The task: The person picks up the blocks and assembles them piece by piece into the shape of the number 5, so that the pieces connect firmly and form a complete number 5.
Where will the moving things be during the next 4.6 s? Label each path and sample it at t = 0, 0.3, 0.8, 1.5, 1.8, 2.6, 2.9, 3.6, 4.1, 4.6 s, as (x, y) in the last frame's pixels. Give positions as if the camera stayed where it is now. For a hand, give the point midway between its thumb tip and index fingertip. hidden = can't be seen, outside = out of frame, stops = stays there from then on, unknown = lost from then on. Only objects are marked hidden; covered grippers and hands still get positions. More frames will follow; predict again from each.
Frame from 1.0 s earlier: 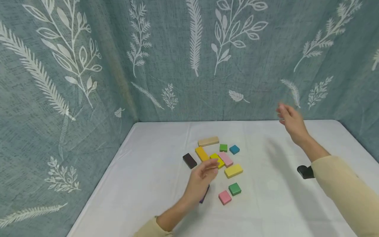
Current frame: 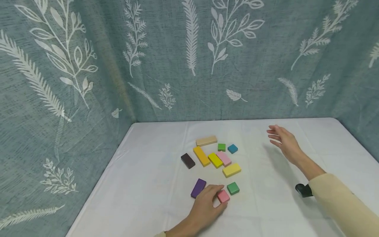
small pink square block: (223, 196) (224, 197) (212, 197) (209, 193) (210, 194) (211, 196) (212, 198) (211, 200) stops
purple block: (198, 188) (199, 188) (191, 181) (189, 178) stops
left hand: (218, 191) (218, 193) (207, 194) (204, 191) (204, 192) (206, 194) (208, 196) (208, 198) stops
right hand: (261, 125) (256, 127) (249, 127) (243, 127) (241, 127) (223, 125) (217, 128) (206, 133) (200, 138) (199, 140)

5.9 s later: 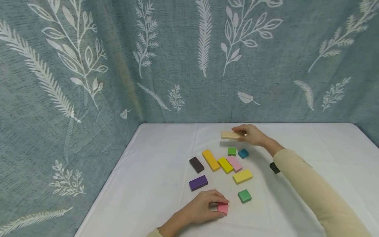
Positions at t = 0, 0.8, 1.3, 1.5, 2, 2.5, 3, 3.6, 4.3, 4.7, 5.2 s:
long natural wood block: (232, 136) (255, 138) (268, 143) (269, 144) (270, 145) stops
right hand: (226, 134) (248, 136) (259, 142) (260, 143) (260, 143) (259, 143) (259, 139) (251, 139) (233, 148) (231, 151) (231, 153)

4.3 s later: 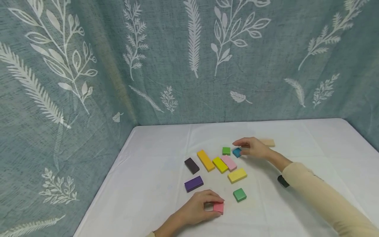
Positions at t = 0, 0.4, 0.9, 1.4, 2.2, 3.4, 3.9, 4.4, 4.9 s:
small blue square block: (237, 152) (238, 152) (237, 154) (238, 154) (245, 150) (279, 139) (282, 143) stops
right hand: (227, 147) (225, 150) (225, 152) (226, 152) (233, 149) (264, 139) (267, 142) (265, 142) (264, 142)

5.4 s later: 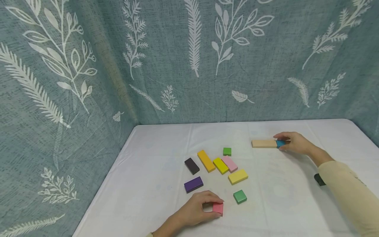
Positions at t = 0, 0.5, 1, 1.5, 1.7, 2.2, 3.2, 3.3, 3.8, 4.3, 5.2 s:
pale yellow block: (238, 176) (238, 176) (238, 176) (238, 176) (238, 176) (238, 176) (237, 177) (237, 177) (239, 178) (242, 174) (258, 157)
right hand: (266, 142) (270, 136) (268, 137) (255, 145) (248, 151) (232, 165) (225, 176) (225, 176) (225, 177) (227, 171) (246, 152)

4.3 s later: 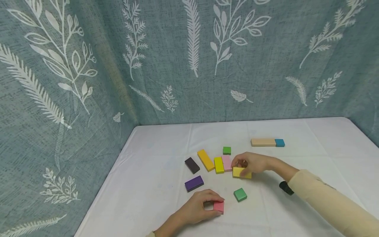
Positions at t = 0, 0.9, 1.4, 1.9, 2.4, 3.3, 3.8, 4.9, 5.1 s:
pale yellow block: (242, 172) (257, 156) (257, 156) (257, 155) stops
right hand: (227, 170) (246, 150) (249, 151) (250, 150) (250, 149) (250, 148) (250, 148) (244, 145) (240, 146)

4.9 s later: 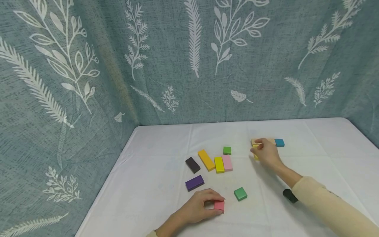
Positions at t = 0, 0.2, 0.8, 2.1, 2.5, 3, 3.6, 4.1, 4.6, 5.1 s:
bright yellow block: (220, 165) (220, 165) (220, 165) (218, 165) (217, 166) (216, 168) (216, 170) stops
right hand: (245, 145) (240, 146) (231, 150) (216, 158) (214, 158) (213, 160) (213, 161) stops

